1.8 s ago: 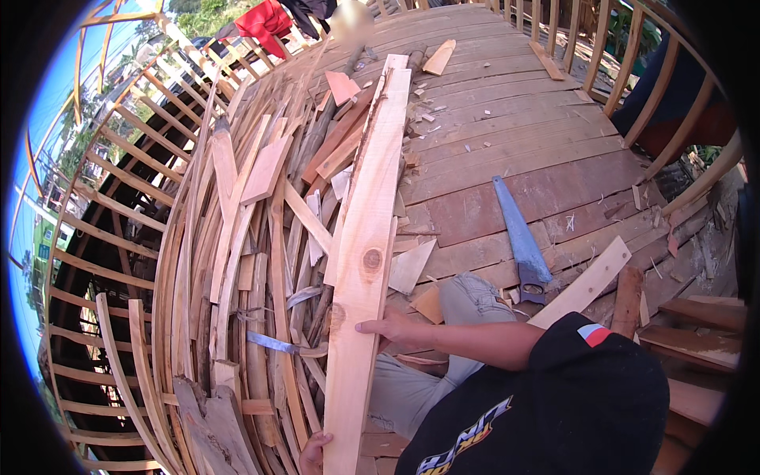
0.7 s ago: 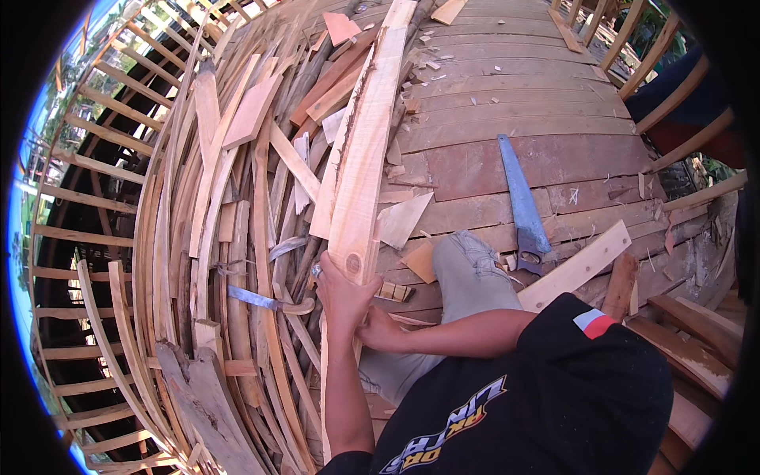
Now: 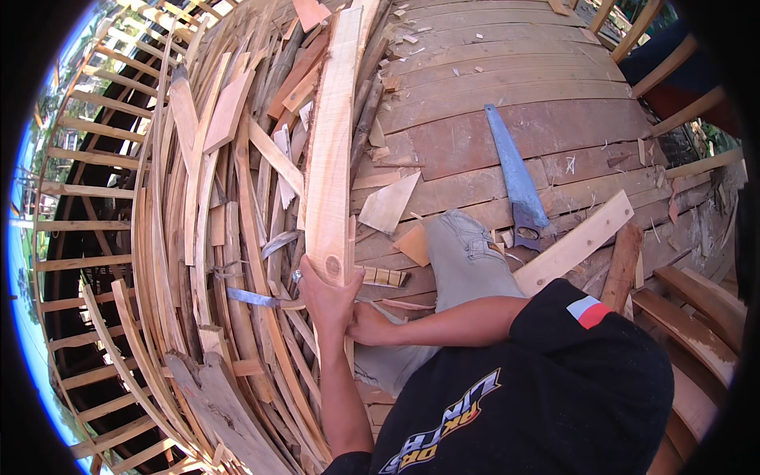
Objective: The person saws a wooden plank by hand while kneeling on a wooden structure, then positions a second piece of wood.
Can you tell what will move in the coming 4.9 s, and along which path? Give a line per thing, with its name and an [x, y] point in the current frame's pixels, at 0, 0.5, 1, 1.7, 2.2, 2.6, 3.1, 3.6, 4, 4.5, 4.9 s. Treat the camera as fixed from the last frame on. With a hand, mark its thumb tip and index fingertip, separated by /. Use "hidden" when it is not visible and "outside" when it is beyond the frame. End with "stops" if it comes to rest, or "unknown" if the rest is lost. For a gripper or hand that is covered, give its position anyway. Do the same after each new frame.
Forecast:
long pale wooden plank with a knot: [329, 243] [324, 248] [332, 244] [318, 220] [320, 229] [319, 231] [318, 233] [329, 235] stops
hand saw with a dark handle: [519, 180] [519, 180] [515, 177] [372, 223] [376, 234] [380, 235] [398, 238] [385, 235] [418, 235] [443, 234] [450, 242]
left hand: [360, 274]/[303, 257] [354, 276]/[301, 257] [364, 273]/[306, 253] [332, 239]/[302, 245] [335, 237]/[312, 241] [335, 238]/[308, 238] [341, 239]/[316, 238] [357, 249]/[316, 242] [356, 249]/[316, 242] [356, 254]/[310, 248] [356, 250]/[316, 245]
right hand: [336, 329]/[345, 320] [491, 211]/[493, 202] [514, 242]/[519, 229] [503, 270]/[514, 263] [503, 272]/[517, 263] [507, 274]/[519, 264] [509, 273]/[524, 266] [506, 278]/[523, 272] [537, 282]/[552, 277] [566, 291]/[583, 283] [574, 308]/[588, 302]

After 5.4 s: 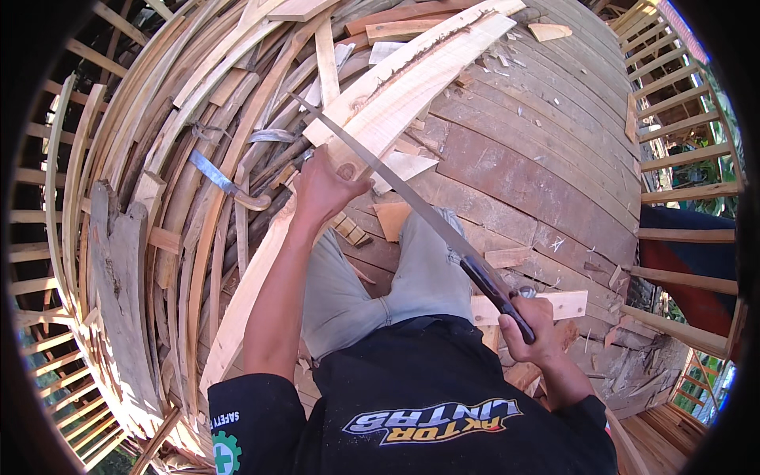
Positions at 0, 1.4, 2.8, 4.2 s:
long pale wooden plank with a knot: [353, 157] [324, 147] stops
hand saw with a dark handle: [418, 204] [339, 151] [320, 147] [327, 150]
left hand: [368, 183]/[328, 147] [336, 170]/[303, 146] [336, 174]/[301, 144] [339, 175]/[306, 148]
right hand: [500, 314]/[518, 321] [412, 238]/[429, 247] [382, 225]/[399, 236] [385, 221]/[403, 234]

